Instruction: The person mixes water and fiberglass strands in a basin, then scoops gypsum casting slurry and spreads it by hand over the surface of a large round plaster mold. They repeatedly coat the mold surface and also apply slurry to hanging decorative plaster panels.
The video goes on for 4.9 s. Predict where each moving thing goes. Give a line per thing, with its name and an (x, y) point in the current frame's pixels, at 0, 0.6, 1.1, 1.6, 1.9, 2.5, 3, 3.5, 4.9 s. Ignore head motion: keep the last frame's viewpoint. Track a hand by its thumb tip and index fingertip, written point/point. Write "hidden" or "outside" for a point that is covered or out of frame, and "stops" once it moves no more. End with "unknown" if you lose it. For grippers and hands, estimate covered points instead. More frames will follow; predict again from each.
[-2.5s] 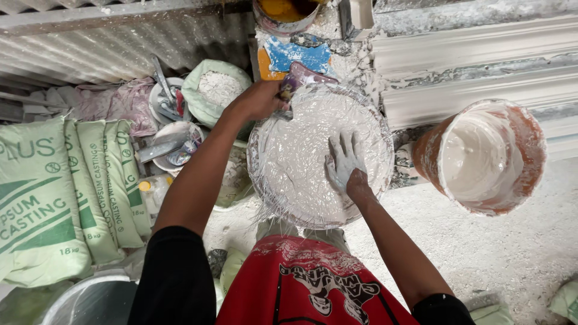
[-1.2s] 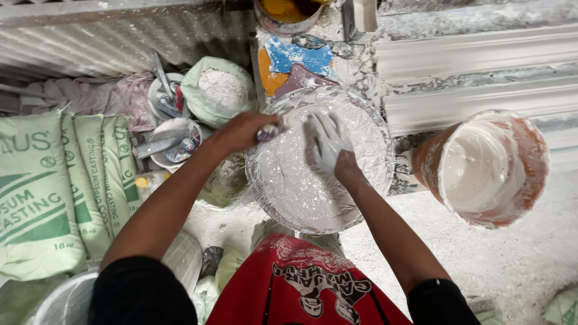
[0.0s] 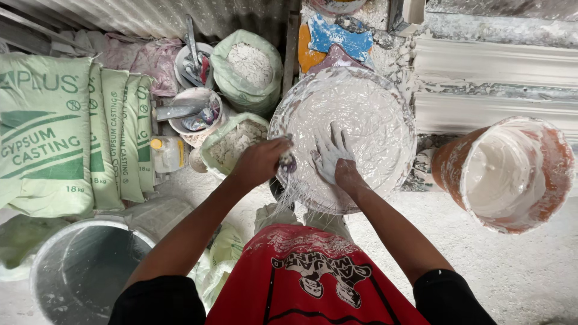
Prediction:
purple-handled scraper: (287, 162) (306, 195) (305, 187) (273, 197) (269, 201) (278, 194) (282, 135) (368, 69) (409, 130)
left hand: (278, 158)/(290, 147) (301, 197)/(310, 180) (298, 189)/(303, 176) (285, 193)/(278, 183) (281, 196)/(274, 187) (288, 190)/(282, 180) (294, 135)/(283, 127) (356, 77)/(359, 62) (394, 135)/(411, 119)
right hand: (313, 152)/(317, 127) (309, 150)/(310, 126) (307, 150)/(307, 123) (296, 171)/(287, 144) (293, 177)/(280, 150) (285, 122)/(297, 86) (349, 118)/(359, 97) (399, 185)/(395, 181) (400, 175)/(395, 171)

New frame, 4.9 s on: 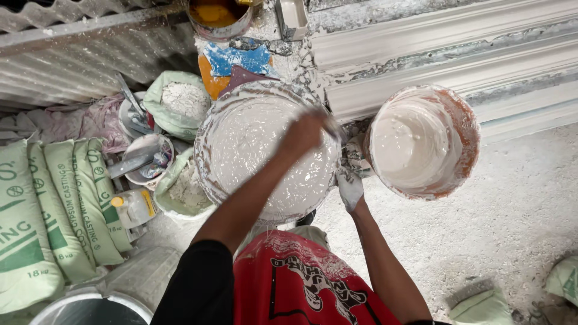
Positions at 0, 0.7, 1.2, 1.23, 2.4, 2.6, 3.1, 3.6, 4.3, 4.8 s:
purple-handled scraper: (327, 124) (344, 163) (308, 178) (300, 171) (197, 182) (202, 140) (201, 147) (200, 167) (252, 151) (328, 194)
left hand: (314, 132)/(325, 113) (330, 152)/(345, 150) (306, 169)/(322, 165) (300, 166)/(313, 159) (201, 164)/(190, 153) (198, 155)/(190, 142) (205, 162)/(197, 156) (205, 180)/(198, 178) (266, 153)/(266, 138) (322, 187)/(334, 188)
right hand: (336, 167)/(332, 165) (337, 168)/(331, 166) (339, 167)/(339, 162) (340, 169)/(341, 163) (281, 122)/(296, 92) (273, 126)/(283, 98) (295, 136)/(313, 109) (290, 156)/(322, 136) (338, 140)/(329, 150) (346, 173)/(327, 180)

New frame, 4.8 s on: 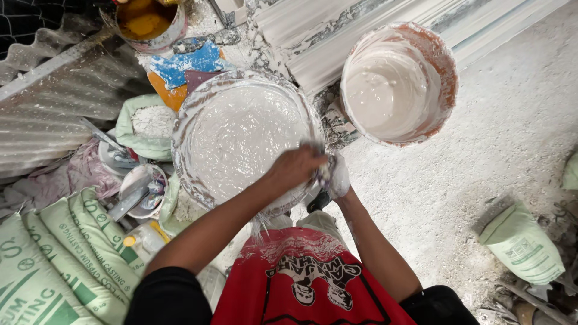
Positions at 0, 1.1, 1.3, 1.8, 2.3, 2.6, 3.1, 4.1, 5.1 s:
purple-handled scraper: (321, 167) (297, 211) (292, 197) (291, 207) (219, 206) (269, 205) (265, 200) (199, 207) (196, 212)
left hand: (313, 163)/(325, 160) (291, 199)/(302, 198) (287, 197)/(296, 181) (301, 198)/(301, 205) (234, 201)/(232, 198) (279, 201)/(277, 201) (276, 199)/(274, 197) (204, 207)/(192, 199) (202, 215)/(190, 212)
right hand: (332, 141)/(316, 154) (333, 142)/(321, 157) (327, 159)/(315, 170) (315, 188)/(288, 164) (307, 176)/(279, 168) (304, 177)/(277, 167) (292, 180)/(269, 169) (289, 191)/(260, 178) (248, 198)/(227, 175)

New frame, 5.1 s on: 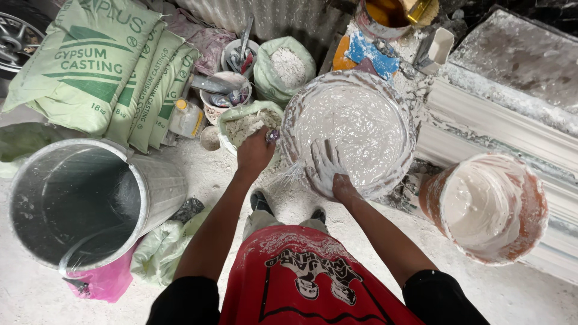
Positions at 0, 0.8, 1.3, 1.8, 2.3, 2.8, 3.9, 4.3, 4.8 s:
purple-handled scraper: (272, 135) (280, 133) (281, 140) (280, 140) (278, 142) (278, 143) (278, 145) (278, 146) (278, 150)
left hand: (273, 141)/(268, 131) (286, 140)/(279, 144) (285, 146)/(280, 151) (284, 147)/(280, 150) (283, 149)/(279, 151) (284, 149)/(279, 151) (285, 155)/(278, 159) (285, 156)/(277, 161) (285, 159)/(279, 163)
right hand: (307, 168)/(315, 140) (297, 138)/(309, 110) (308, 112)/(329, 93) (326, 101)/(353, 85) (337, 97)/(364, 81) (373, 151)/(408, 149) (308, 178)/(319, 154) (308, 162)/(314, 137) (314, 140)/(328, 119)

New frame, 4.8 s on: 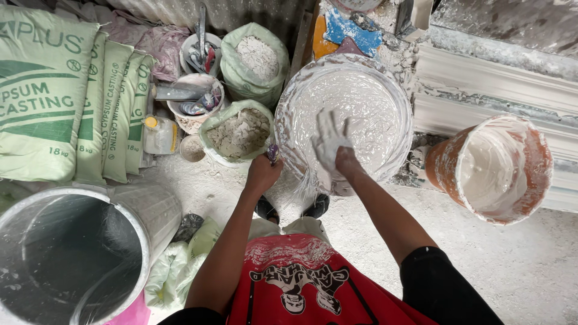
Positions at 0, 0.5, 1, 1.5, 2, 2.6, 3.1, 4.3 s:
right hand: (310, 135)/(318, 110) (327, 125)/(345, 106) (349, 121)/(367, 100) (309, 133)/(319, 110) (285, 139)/(285, 110) (353, 90)/(380, 70) (333, 182)/(354, 156) (328, 135)/(324, 138)

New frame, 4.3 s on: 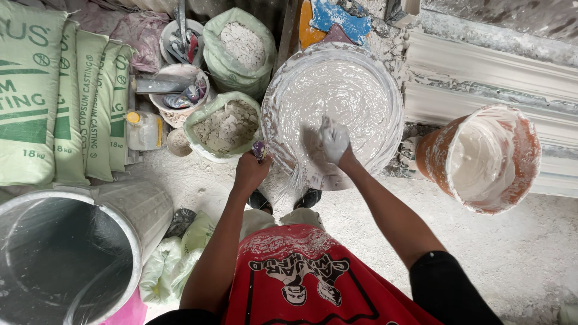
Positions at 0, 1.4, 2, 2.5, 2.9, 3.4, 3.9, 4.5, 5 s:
purple-handled scraper: (259, 150) (261, 151) (261, 150) (261, 151) (259, 151) (258, 153) (253, 157) (223, 162) (292, 149)
left hand: (272, 156)/(265, 160) (273, 158)/(265, 163) (272, 156)/(265, 162) (273, 157)/(266, 161) (272, 158)/(264, 164) (272, 158)/(264, 165) (266, 160)/(258, 166) (239, 163)/(237, 165) (308, 155)/(305, 142)
right hand: (317, 128)/(313, 131) (283, 166)/(278, 135) (307, 151)/(317, 121) (320, 126)/(335, 98) (317, 138)/(329, 108) (317, 136)/(327, 110) (359, 65)/(344, 80) (358, 91)/(349, 109) (395, 199)/(391, 202)

